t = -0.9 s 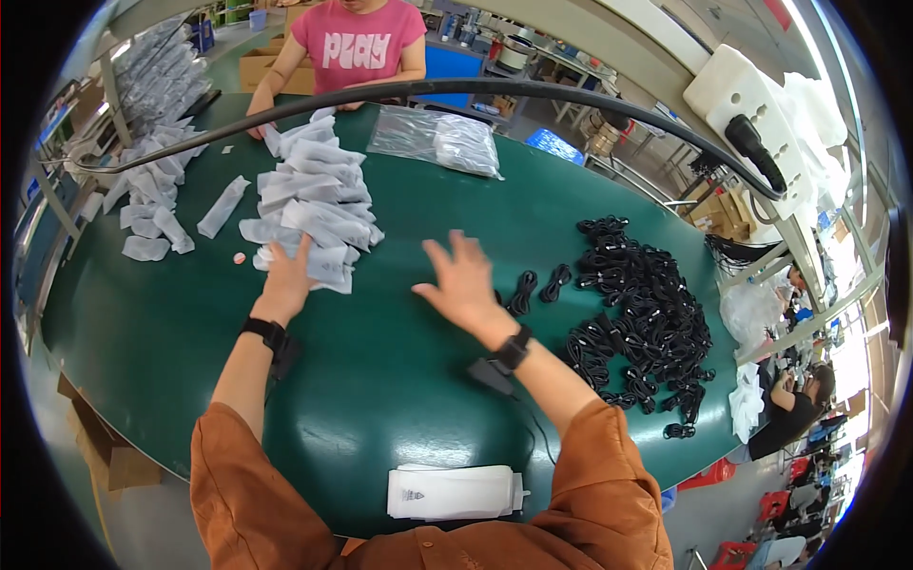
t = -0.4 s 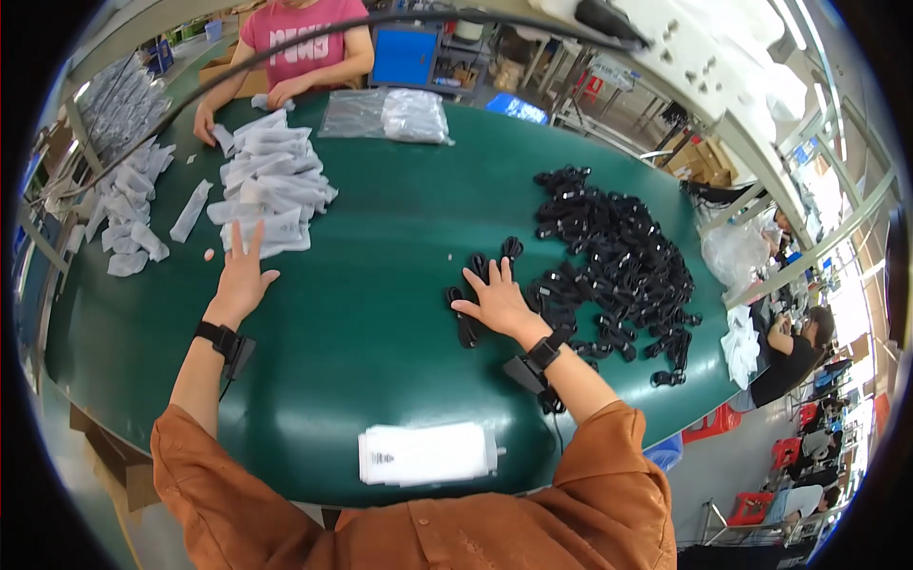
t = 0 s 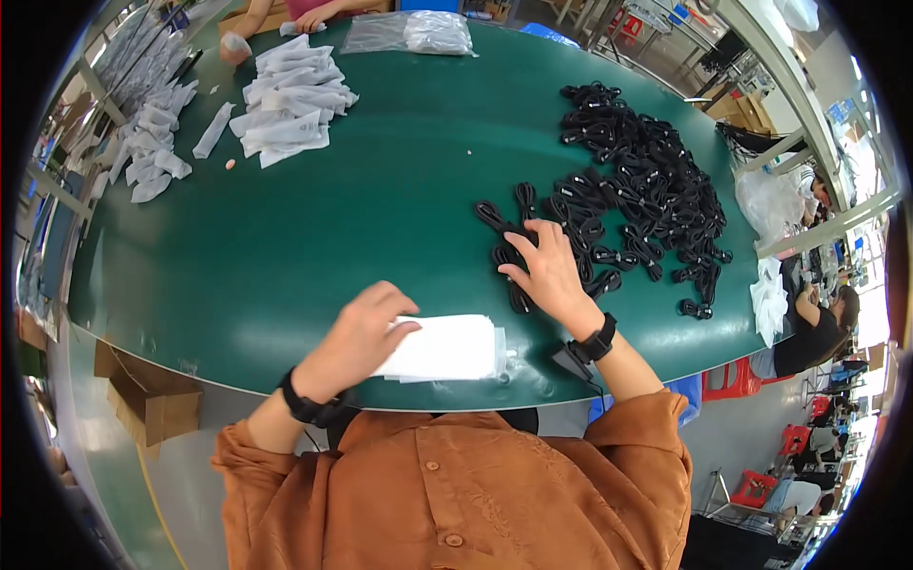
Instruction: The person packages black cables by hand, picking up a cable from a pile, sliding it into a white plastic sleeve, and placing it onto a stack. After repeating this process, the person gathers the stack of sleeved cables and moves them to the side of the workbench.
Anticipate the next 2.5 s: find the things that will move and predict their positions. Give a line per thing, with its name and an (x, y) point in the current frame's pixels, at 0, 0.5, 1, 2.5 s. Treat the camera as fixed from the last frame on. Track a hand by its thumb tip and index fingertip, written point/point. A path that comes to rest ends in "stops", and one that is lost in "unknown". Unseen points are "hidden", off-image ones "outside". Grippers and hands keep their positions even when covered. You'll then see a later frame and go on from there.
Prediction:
bundled black cable: (512, 276) (500, 301) (493, 359) hidden
white plastic sleeve: (435, 346) (420, 340) (419, 345) (367, 207)
bundled black cable: hidden (562, 289) (562, 289) (500, 353)
left hand: (417, 332)/(412, 313) (461, 344)/(455, 337) (457, 344)/(454, 340) (447, 344)/(444, 341)
right hand: (503, 277)/(507, 239) (511, 316)/(515, 296) (495, 365)/(492, 346) (528, 364)/(516, 347)

